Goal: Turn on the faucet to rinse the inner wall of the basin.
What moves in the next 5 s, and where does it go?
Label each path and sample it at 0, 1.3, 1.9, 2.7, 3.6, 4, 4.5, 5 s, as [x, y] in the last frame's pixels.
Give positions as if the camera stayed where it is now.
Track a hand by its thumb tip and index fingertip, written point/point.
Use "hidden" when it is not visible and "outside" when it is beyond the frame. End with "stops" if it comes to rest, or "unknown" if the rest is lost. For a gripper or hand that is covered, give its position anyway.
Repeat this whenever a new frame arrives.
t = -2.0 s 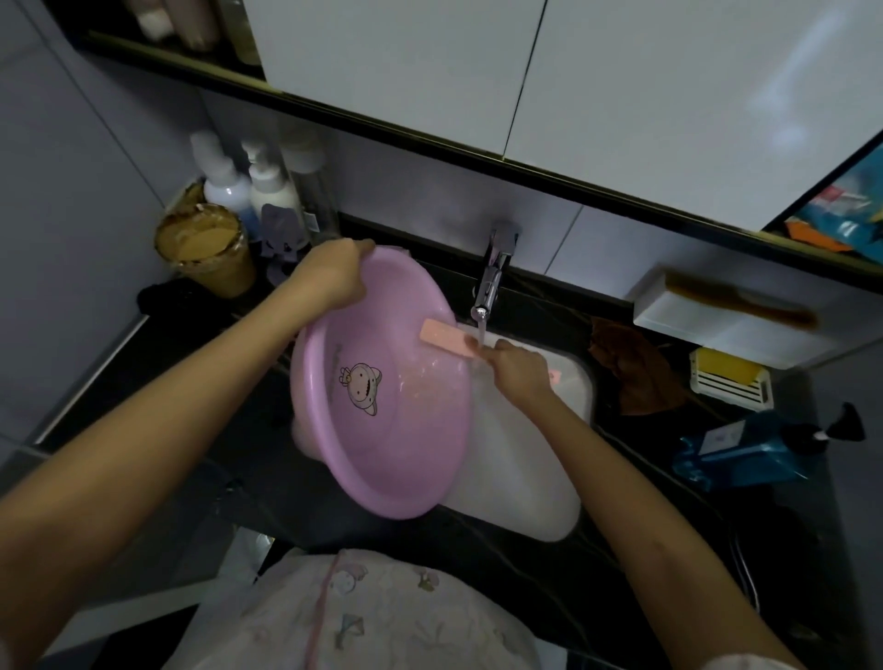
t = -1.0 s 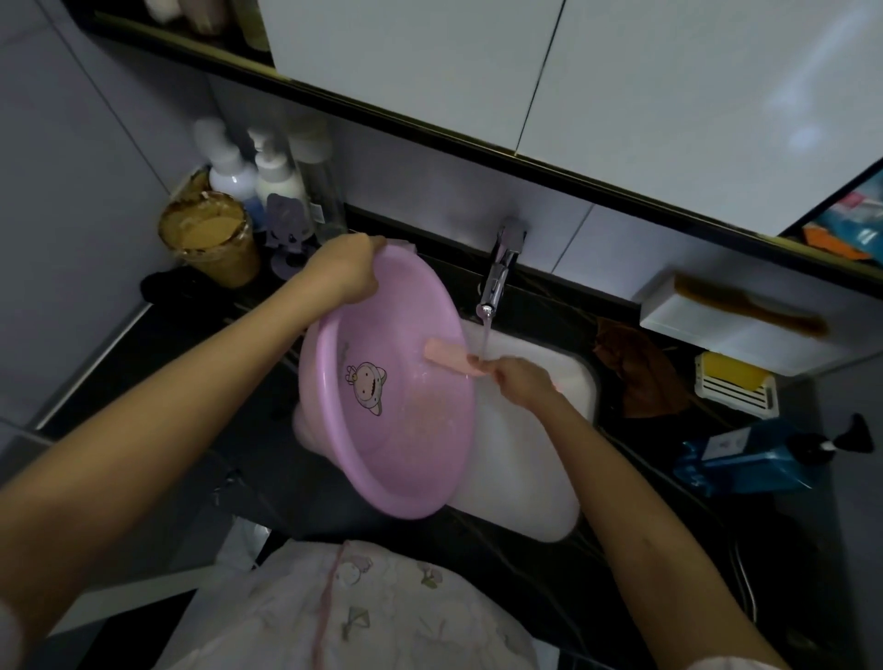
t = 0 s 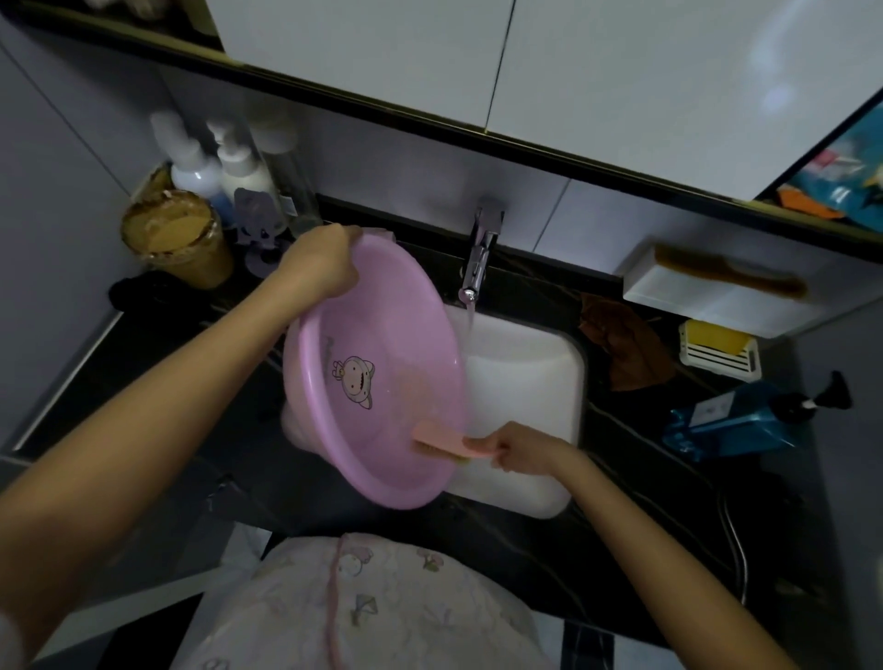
pink plastic basin: [377, 370] [377, 372] [378, 373] [369, 369] [397, 385] [371, 365] [383, 367] [385, 367]
pink scrub brush with yellow bristles: [473, 448] [447, 463] [462, 360] [479, 378] [511, 445] [496, 404] [485, 360] [484, 350]
left hand: [340, 264]/[359, 228] [338, 263]/[359, 230] [338, 263]/[360, 226] [325, 257]/[367, 234] [336, 296]/[340, 269] [344, 251]/[362, 234] [375, 252]/[390, 236] [373, 250]/[392, 232]
right hand: [498, 459]/[468, 441] [474, 462]/[440, 452] [463, 376]/[447, 347] [457, 389]/[473, 389] [484, 435]/[497, 457] [504, 404]/[491, 385] [491, 360]/[466, 347] [492, 355]/[470, 336]

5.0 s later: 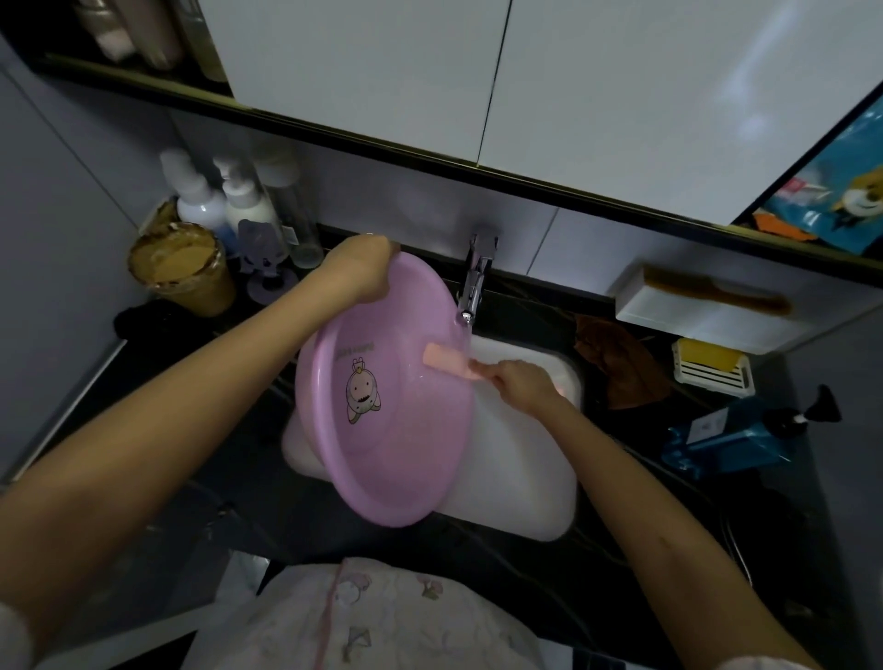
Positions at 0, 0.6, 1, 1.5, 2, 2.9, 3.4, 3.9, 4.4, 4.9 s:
pink plastic basin: [385, 390] [384, 389] [385, 397] [387, 401] [494, 432] [506, 434] [504, 433] [496, 436] stops
pink scrub brush with yellow bristles: [481, 370] [480, 402] [491, 457] [532, 435] [647, 380] [633, 385] [631, 388] [626, 412] [620, 416] [634, 433]
left hand: [372, 275]/[390, 258] [368, 276]/[386, 260] [345, 290]/[358, 279] [310, 312]/[307, 309] [395, 409]/[416, 382] [473, 409]/[495, 393] [478, 419]/[492, 400] [480, 418]/[507, 400] [449, 413]/[472, 383] [407, 414]/[389, 385]
right hand: [489, 375]/[467, 358] [492, 406]/[466, 384] [488, 468]/[496, 457] [491, 439]/[512, 442] [610, 394]/[610, 389] [600, 398]/[597, 385] [598, 400]/[597, 388] [591, 421]/[591, 409] [585, 425]/[588, 413] [591, 442]/[595, 428]

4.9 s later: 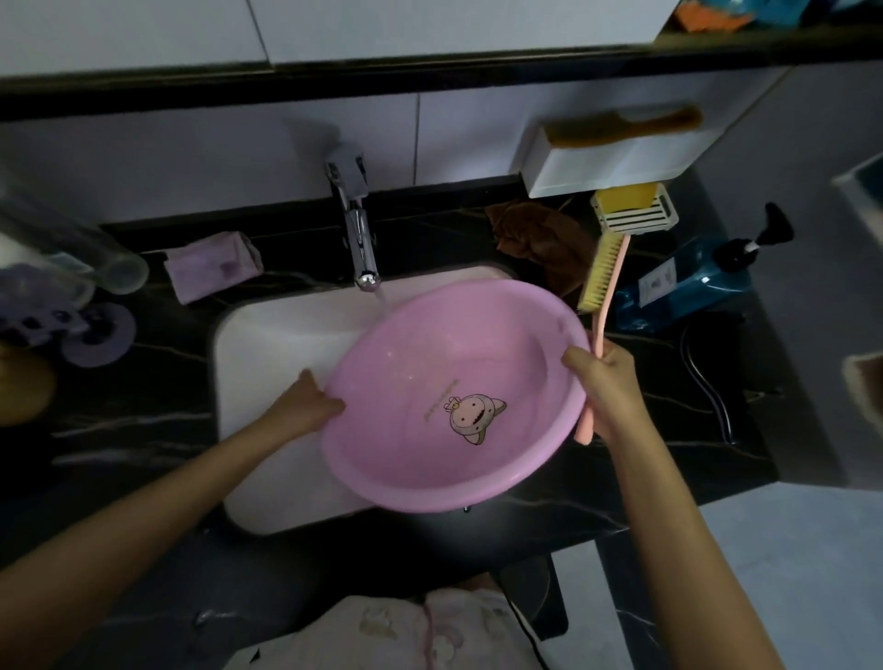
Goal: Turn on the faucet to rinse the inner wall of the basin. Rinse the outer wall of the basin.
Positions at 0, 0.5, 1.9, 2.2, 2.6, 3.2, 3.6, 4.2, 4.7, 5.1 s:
pink plastic basin: [455, 395] [396, 419] [371, 401] [477, 361] [496, 342] [484, 341] [477, 340] [518, 356] [473, 355] [402, 314]
pink scrub brush with yellow bristles: [599, 332] [547, 362] [521, 322] [641, 330] [649, 335] [631, 348] [624, 356] [679, 276] [669, 256] [607, 318]
left hand: [354, 412]/[318, 383] [250, 399]/[254, 384] [232, 426]/[204, 410] [339, 379]/[311, 340] [430, 391]/[410, 343] [469, 403]/[447, 363] [444, 385]/[422, 342] [495, 508]/[514, 463] [339, 335]/[367, 323] [261, 309]/[285, 309]
right hand: [559, 358]/[557, 342] [522, 375]/[516, 369] [478, 347]/[475, 327] [582, 346]/[584, 324] [577, 351]/[586, 338] [563, 360]/[573, 390] [555, 367]/[566, 402] [622, 279]/[611, 309] [644, 235]/[603, 276] [587, 306]/[567, 325]

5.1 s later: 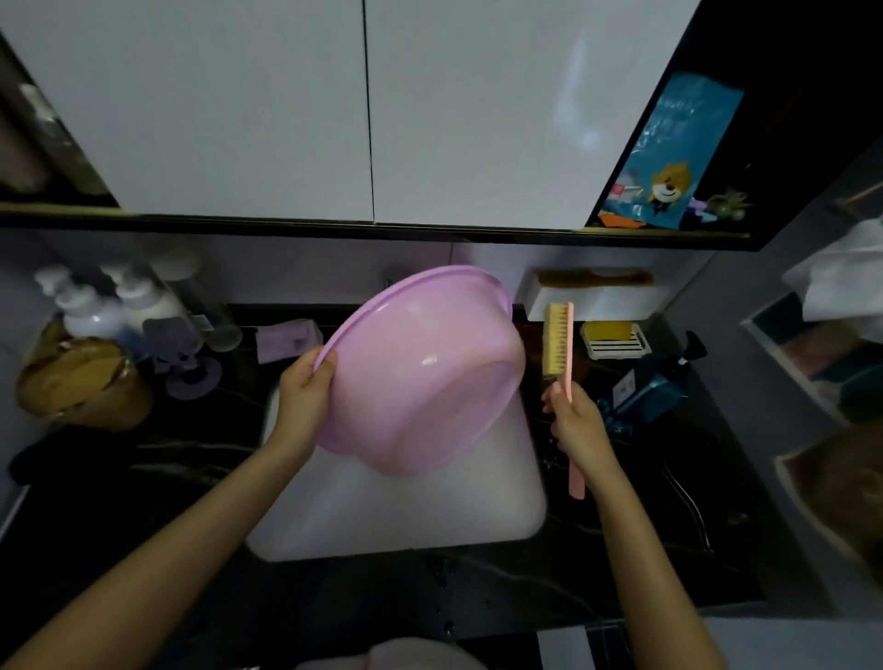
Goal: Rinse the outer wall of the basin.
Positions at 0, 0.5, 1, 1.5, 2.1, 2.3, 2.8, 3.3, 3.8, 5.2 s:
pink plastic basin: [421, 370] [408, 396] [356, 445] [350, 540] [361, 476] [389, 476] [393, 465] stops
pink scrub brush with yellow bristles: [567, 392] [551, 406] [519, 414] [501, 454] [503, 430] [492, 424] [461, 414] [432, 416] [469, 422] [447, 409]
left hand: [330, 353]/[347, 353] [297, 386]/[309, 380] [211, 457]/[231, 453] [200, 588]/[215, 573] [255, 495]/[265, 489] [292, 486]/[295, 489] [362, 459]/[304, 438] stops
right hand: [553, 382]/[539, 396] [535, 398]/[531, 381] [504, 418]/[500, 389] [491, 454]/[478, 464] [494, 435]/[481, 433] [486, 433]/[480, 419] [460, 411]/[449, 397] [437, 415]/[421, 407] [477, 423]/[464, 429] [454, 410]/[437, 416]

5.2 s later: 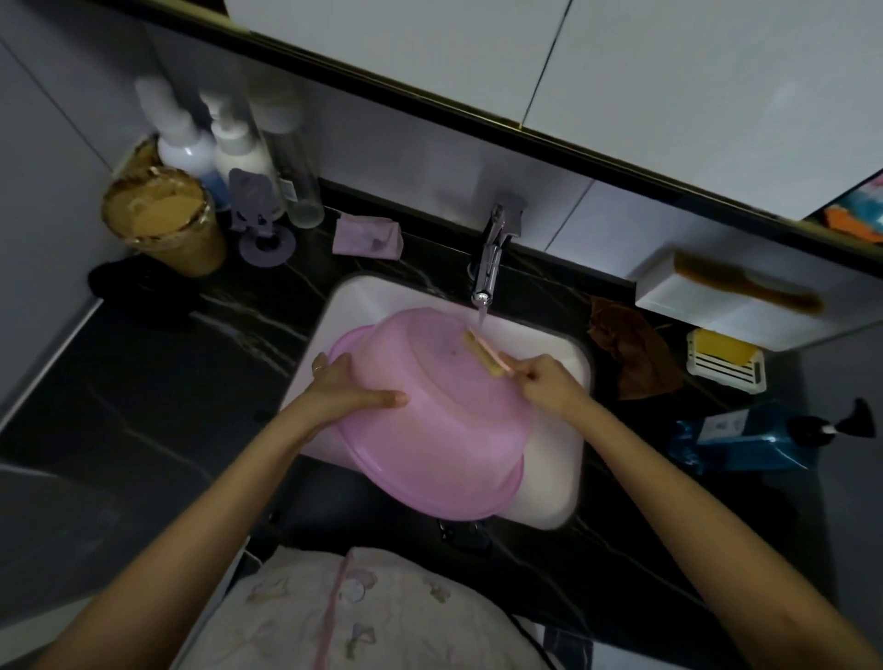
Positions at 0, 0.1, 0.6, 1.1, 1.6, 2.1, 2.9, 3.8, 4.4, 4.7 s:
pink scrub brush with yellow bristles: [509, 370] [481, 356] [506, 399] [519, 383] [488, 403] [504, 365] [482, 399] [457, 424] [543, 424] [521, 424]
left hand: [407, 400]/[356, 353] [409, 394]/[356, 348] [405, 402]/[354, 360] [411, 398]/[357, 354] [410, 393]/[356, 353] [410, 400]/[355, 364] [403, 410]/[344, 375] [405, 407]/[344, 376] [397, 410]/[343, 383] [396, 412]/[342, 385]
right hand: [517, 375]/[496, 373] [492, 365]/[467, 358] [519, 405]/[490, 393] [529, 390]/[509, 375] [506, 413]/[481, 400] [507, 366]/[495, 373] [493, 403]/[464, 378] [466, 429]/[451, 393] [548, 430]/[536, 419] [530, 433]/[508, 408]

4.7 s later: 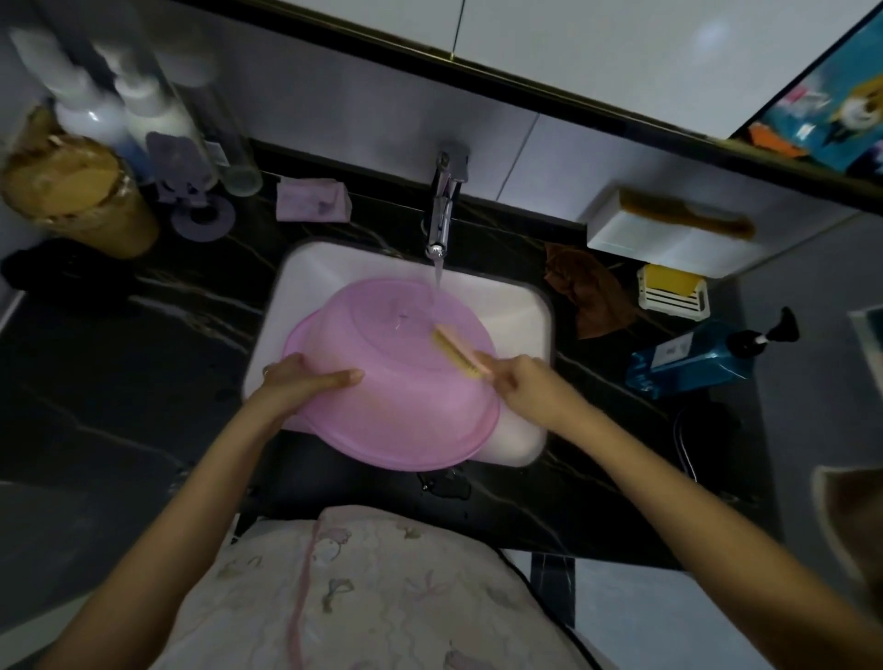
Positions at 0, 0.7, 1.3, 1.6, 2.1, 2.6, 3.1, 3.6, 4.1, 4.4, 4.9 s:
pink plastic basin: [395, 373] [392, 377] [398, 373] [398, 374] [397, 368] [403, 370] [371, 362] [349, 369] [351, 369] [349, 366] [362, 364]
pink scrub brush with yellow bristles: [487, 370] [424, 335] [423, 443] [509, 421] [485, 423] [517, 442] [543, 396] [510, 364] [483, 380] [475, 374] [482, 377]
left hand: [361, 371]/[305, 354] [362, 370]/[297, 348] [372, 377]/[308, 360] [376, 378]/[309, 363] [374, 367]/[304, 353] [332, 353]/[299, 357] [269, 344]/[276, 327] [231, 313]/[252, 313] [246, 240]/[243, 260] [460, 368]/[453, 327] [389, 246]/[384, 257]
right hand: [495, 378]/[473, 357] [433, 338]/[411, 326] [432, 468]/[417, 419] [507, 442]/[516, 401] [477, 442]/[494, 400] [509, 424]/[533, 402] [542, 386]/[549, 361] [498, 358]/[492, 366] [464, 391]/[466, 384] [457, 382]/[450, 374] [469, 385]/[464, 371]

